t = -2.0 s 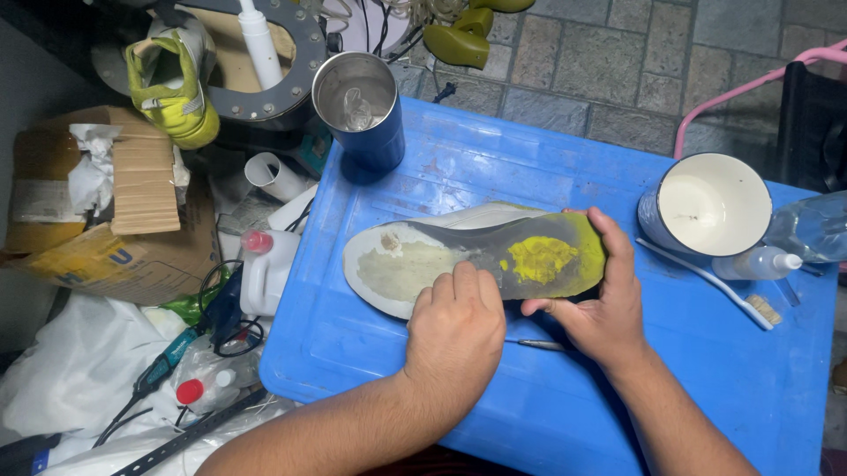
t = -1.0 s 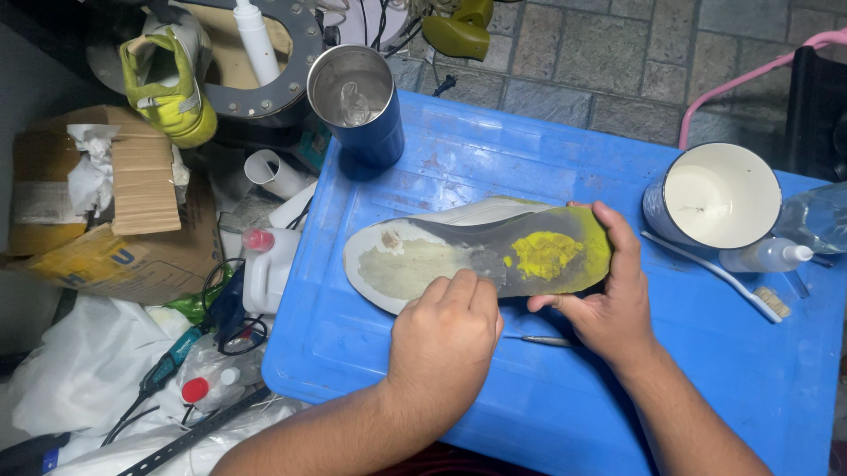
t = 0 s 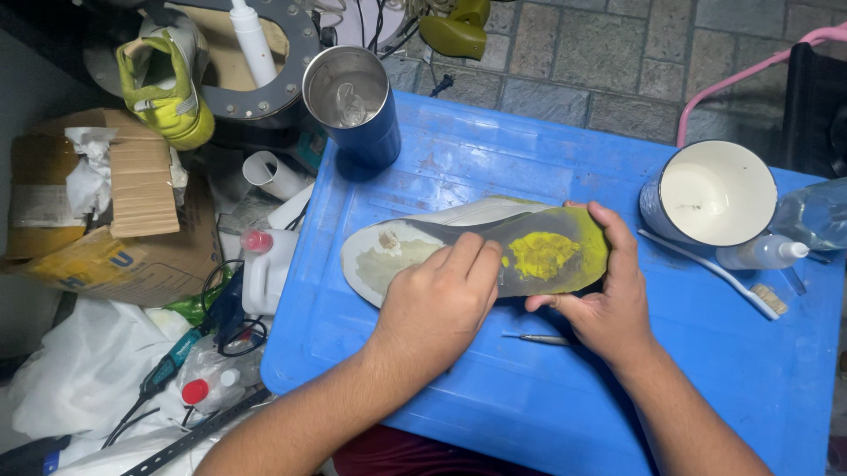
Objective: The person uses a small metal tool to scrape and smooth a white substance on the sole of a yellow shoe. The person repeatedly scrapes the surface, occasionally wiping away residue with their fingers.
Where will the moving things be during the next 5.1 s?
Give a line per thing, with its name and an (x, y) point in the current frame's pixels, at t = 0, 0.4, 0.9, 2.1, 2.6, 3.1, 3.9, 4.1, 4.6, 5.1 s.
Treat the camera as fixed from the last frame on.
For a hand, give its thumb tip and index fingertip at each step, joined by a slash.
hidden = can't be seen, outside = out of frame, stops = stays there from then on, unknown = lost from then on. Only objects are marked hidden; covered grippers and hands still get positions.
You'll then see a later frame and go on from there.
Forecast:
left hand: (487, 281)/(487, 258) (503, 291)/(494, 273) (491, 278)/(488, 264) (487, 289)/(487, 275) (494, 289)/(487, 262) (484, 288)/(498, 259) (487, 281)/(485, 266) (486, 283)/(485, 263) (490, 300)/(487, 281) (492, 285)/(487, 263)

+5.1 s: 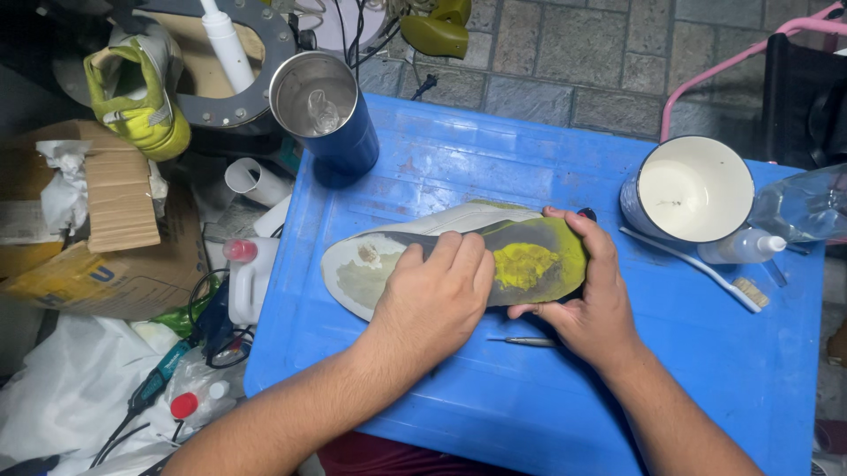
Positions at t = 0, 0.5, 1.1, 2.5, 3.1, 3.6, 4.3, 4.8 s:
yellow and grey shoe with worn sole: (455, 259) (456, 260) (457, 259) (482, 256) (479, 256) stops
slim black and red utility knife: (547, 342) (547, 342) (547, 342) (564, 295) (560, 294) stops
left hand: (476, 289)/(470, 267) (469, 287)/(468, 266) (472, 296)/(476, 271) (513, 303)/(509, 231) (504, 287)/(507, 233) (502, 283)/(506, 234) stops
right hand: (505, 312)/(570, 216) (506, 312)/(569, 213) (506, 312)/(569, 218) (552, 303)/(552, 277) (548, 299)/(552, 275) (547, 299)/(548, 275) stops

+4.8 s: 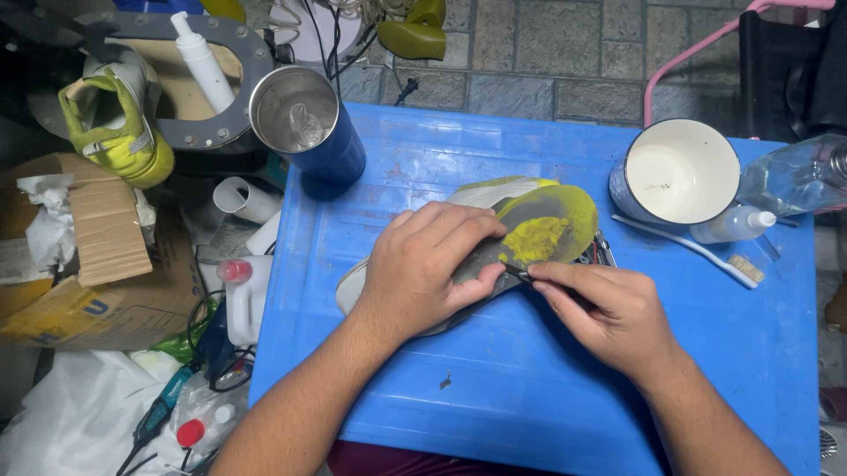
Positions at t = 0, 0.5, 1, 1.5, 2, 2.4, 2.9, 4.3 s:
slim black and red utility knife: (551, 284) (569, 282) (597, 290) (577, 311) (566, 328) stops
left hand: (499, 272)/(495, 233) (491, 279)/(497, 237) (506, 276)/(500, 263) (504, 268)/(521, 234) (497, 270)/(507, 243) (500, 282)/(506, 261) (502, 279)/(524, 247) (503, 266)/(507, 238)
right hand: (541, 291)/(537, 269) (563, 285)/(564, 262) (614, 250)/(640, 215) (578, 270)/(607, 223) (567, 284)/(593, 228) (550, 285)/(594, 216) (526, 280)/(589, 196) (530, 277)/(604, 203)

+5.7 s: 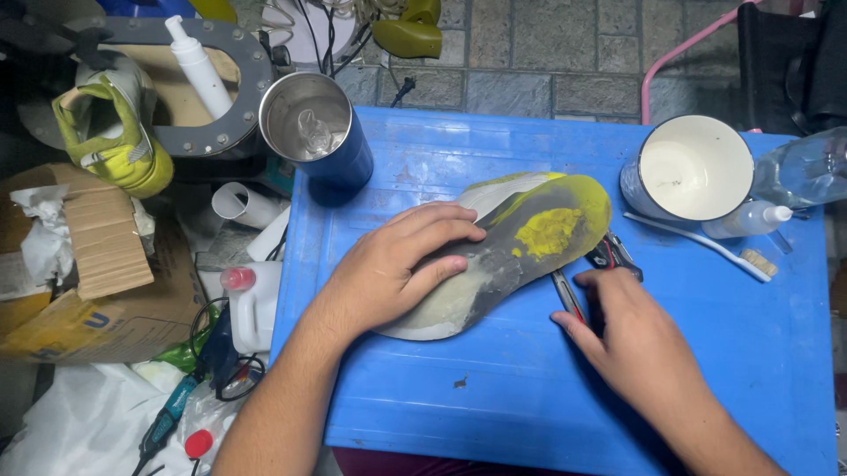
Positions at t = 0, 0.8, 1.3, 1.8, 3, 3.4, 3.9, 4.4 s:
yellow and grey shoe with worn sole: (488, 254) (478, 249) (479, 248) (480, 247) (479, 239) (480, 239) (480, 234) (485, 234)
slim black and red utility knife: (573, 305) (528, 322) (519, 319) (515, 322) (542, 314) (572, 306) (541, 311) (522, 310)
left hand: (464, 267)/(476, 233) (462, 257)/(472, 226) (462, 255)/(472, 224) (463, 256)/(473, 222) (484, 296)/(486, 267) (493, 294)/(500, 272) (490, 273)/(492, 241) (490, 270)/(492, 244)
right hand: (558, 315)/(590, 283) (519, 320)/(509, 285) (517, 321)/(493, 279) (513, 317)/(487, 275) (534, 297)/(530, 267) (572, 284)/(587, 261) (520, 307)/(520, 276) (503, 306)/(501, 264)

